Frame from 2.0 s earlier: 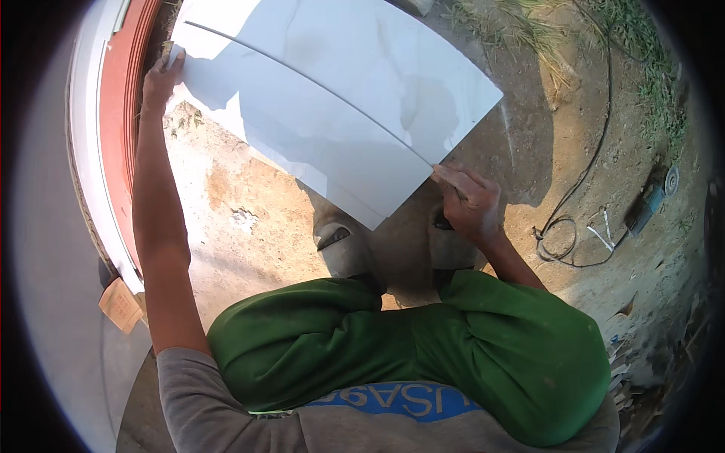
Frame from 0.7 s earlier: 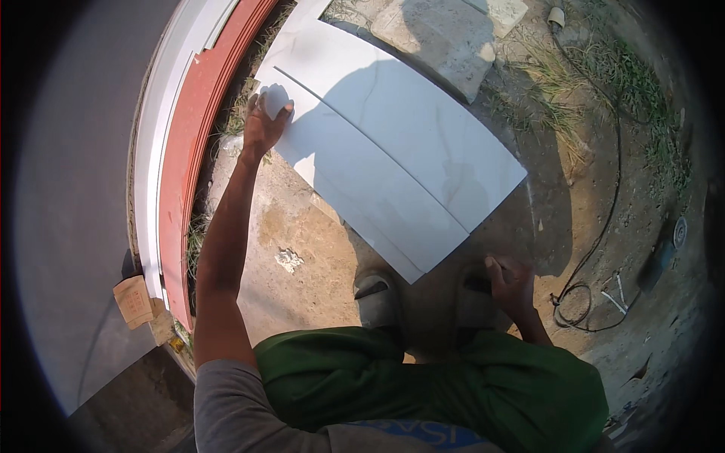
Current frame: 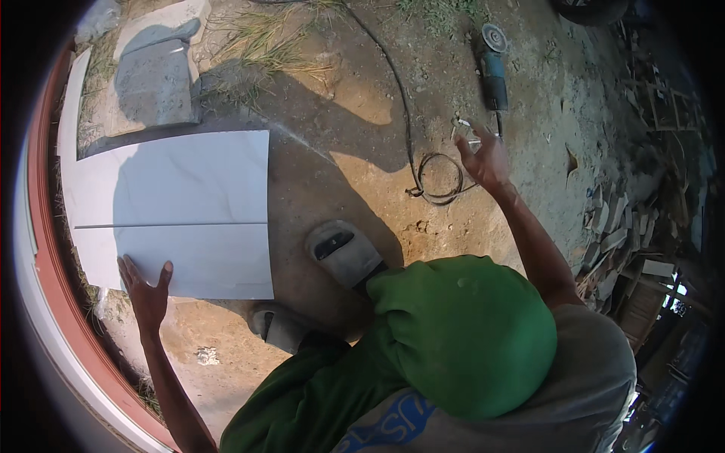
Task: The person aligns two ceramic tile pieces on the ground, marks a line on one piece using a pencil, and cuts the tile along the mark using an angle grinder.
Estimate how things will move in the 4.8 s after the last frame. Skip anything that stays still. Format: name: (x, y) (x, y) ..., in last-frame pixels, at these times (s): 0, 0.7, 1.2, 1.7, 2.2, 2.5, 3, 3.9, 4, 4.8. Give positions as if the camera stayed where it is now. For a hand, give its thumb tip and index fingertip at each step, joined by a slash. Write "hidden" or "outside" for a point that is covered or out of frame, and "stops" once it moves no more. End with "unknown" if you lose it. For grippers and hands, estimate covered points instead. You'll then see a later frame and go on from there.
teal angle grinder: (494, 70) (498, 71) (310, 107) (281, 171) (276, 176) (280, 173) (298, 161) (312, 160) (315, 158) (306, 96)
left hand: (167, 264)/(124, 254) (152, 264)/(134, 252) (338, 142)/(326, 133) (249, 169)/(300, 139) (264, 165)/(295, 150) (263, 166)/(292, 144) (270, 155)/(310, 140) (289, 151)/(328, 143) (298, 153)/(335, 149) (338, 110)/(324, 116)
right hand: (462, 141)/(471, 124) (492, 87)/(495, 94) (340, 155)/(351, 139) (338, 212)/(308, 196) (327, 219)/(301, 195) (322, 216)/(308, 196) (333, 205)/(322, 194) (344, 207)/(334, 197) (349, 205)/(338, 196) (331, 125)/(352, 104)

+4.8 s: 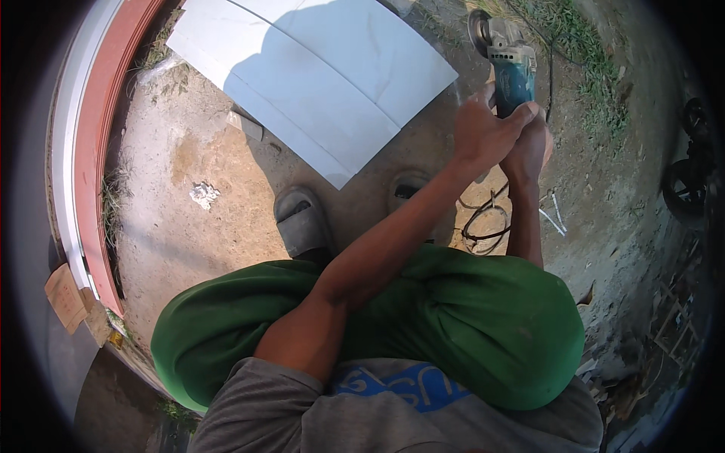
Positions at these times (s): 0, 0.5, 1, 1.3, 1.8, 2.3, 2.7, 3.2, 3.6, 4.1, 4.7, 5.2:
teal angle grinder: (513, 79) (528, 78) (470, 8) outside outside outside outside outside outside (318, 17) (416, 94) (467, 151)
narrow white tile strip: (283, 85) (282, 85) (275, 73) (262, 66) (258, 63) stops
left hand: (528, 106)/(503, 101) (303, 84)/(271, 27) (308, 99)/(252, 39) stops
right hand: (498, 110)/(519, 112) (507, 114)/(514, 115) (459, 48)/(464, 46) outside outside outside outside outside (273, 11)/(283, 13) (330, 47)/(343, 47) (436, 135)/(442, 127) (486, 198)/(489, 183)

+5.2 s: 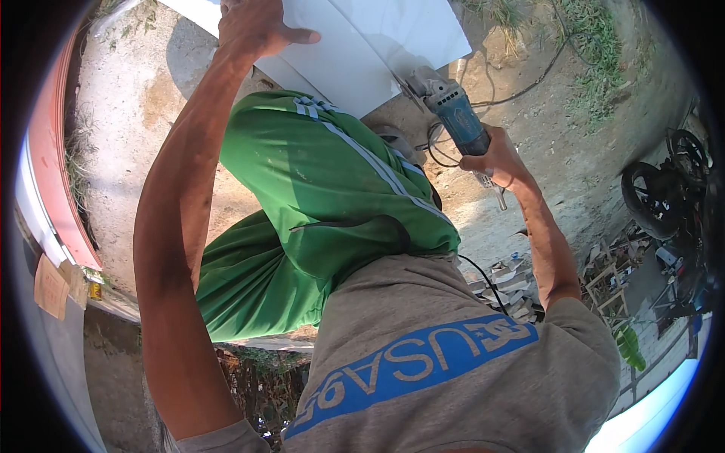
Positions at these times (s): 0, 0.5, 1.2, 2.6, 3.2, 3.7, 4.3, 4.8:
teal angle grinder: (458, 117) (447, 97) outside outside (554, 81) (556, 107) (556, 120) (561, 110)
narrow white tile strip: (300, 23) (300, 23) (300, 23) (300, 23) (267, 12) (228, 38) (217, 77) hidden
left hand: (307, 39)/outside (304, 35)/outside (317, 40)/outside (316, 35)/outside outside/(223, 0) (256, 16)/(191, 52) (184, 68)/(210, 72) unknown
right hand: (465, 162)/(469, 147) (454, 145)/(460, 133) outside (422, 14)/(430, 8) (532, 108)/(525, 102) (538, 124)/(532, 114) (540, 138)/(535, 123) (540, 130)/(534, 119)

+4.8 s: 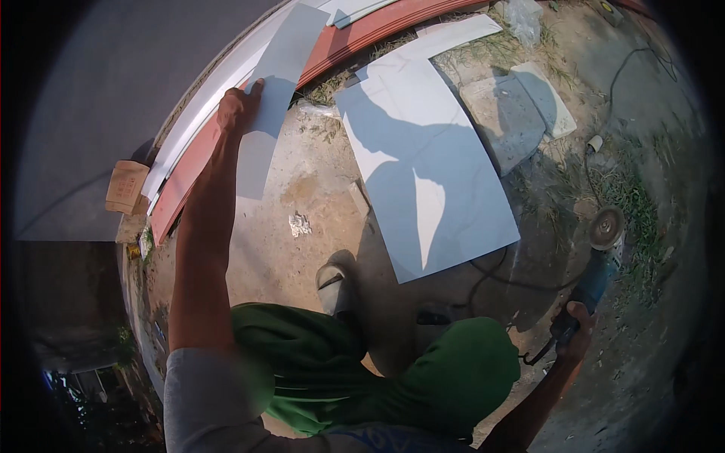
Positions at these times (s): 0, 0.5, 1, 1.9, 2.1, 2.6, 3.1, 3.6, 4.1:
teal angle grinder: (595, 279) (603, 275) (598, 278) (568, 235) (560, 217) (523, 190) (519, 183) (456, 140) (374, 102)
narrow white tile strip: (272, 96) (261, 106) (242, 89) (239, 78) (278, 81) stops
left hand: (260, 81)/(247, 105) (249, 109)/(241, 130) (251, 92)/(247, 105) (279, 86)/(273, 82) (392, 177)/(396, 167) (526, 219)/(517, 217) (531, 193)/(532, 195) (449, 131)/(483, 140) (376, 99)/(384, 102)
right hand: (575, 303)/(572, 300) (582, 304)/(581, 297) (590, 319)/(591, 311) (548, 272)/(550, 264) (540, 247)/(539, 246) (507, 228)/(512, 224) (505, 236)/(526, 224) (451, 173)/(451, 173) (375, 130)/(391, 132)

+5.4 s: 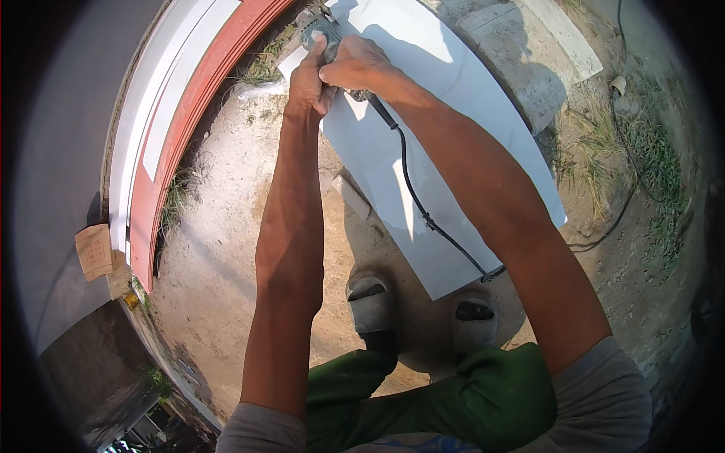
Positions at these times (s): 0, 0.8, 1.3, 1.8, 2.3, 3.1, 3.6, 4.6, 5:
teal angle grinder: (331, 48) (335, 54) (340, 60) (351, 65) (359, 79) (360, 81) (371, 94) (396, 123) (405, 139)
left hand: (322, 38)/(338, 42) (327, 46)/(345, 52) (331, 53)/(347, 58) (343, 61)/(355, 66) (350, 71)/(361, 75) (353, 75)/(362, 87) (365, 86)/(376, 96) (388, 113)/(398, 125) (399, 133)/(409, 144)
right hand: (332, 76)/(346, 78) (338, 85)/(355, 84) (344, 93)/(362, 92) (356, 101)/(374, 102) (361, 114)/(379, 111) (359, 121)/(379, 120) (373, 134)/(393, 132) (397, 163)/(419, 160) (408, 181)/(425, 175)

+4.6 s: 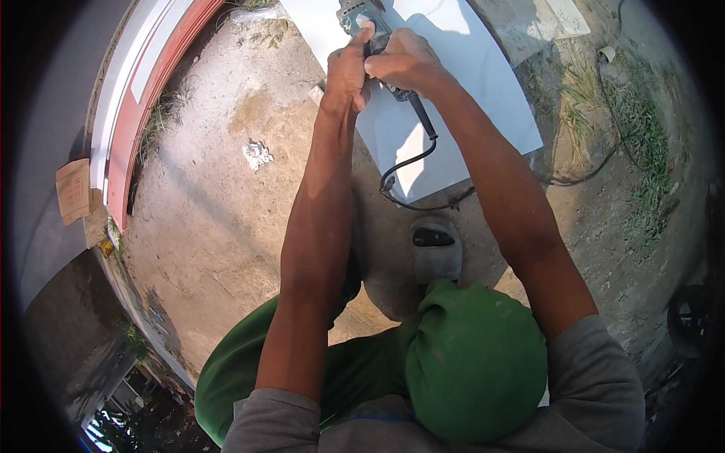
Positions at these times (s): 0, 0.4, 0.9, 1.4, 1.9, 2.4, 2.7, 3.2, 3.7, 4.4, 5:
teal angle grinder: (374, 34) (381, 47) (395, 65) (384, 53) (392, 55) (389, 56) (390, 58) (398, 73) (408, 88) (422, 113) (433, 133)
left hand: (367, 24)/(376, 40) (375, 39)/(385, 56) (396, 65)/(404, 72) (382, 47)/(391, 59) (389, 53)/(392, 61) (385, 50)/(392, 64) (387, 54)/(393, 70) (399, 70)/(405, 83) (405, 87)/(416, 96) (418, 116)/(430, 123) (431, 139)/(440, 148)
right hand: (371, 66)/(393, 69) (379, 82)/(397, 83) (401, 110)/(421, 102) (388, 98)/(407, 99) (391, 99)/(413, 99) (386, 98)/(408, 97) (390, 100)/(408, 98) (403, 120)/(419, 122) (415, 136)/(429, 136) (429, 167)/(443, 163) (440, 188)/(458, 182)

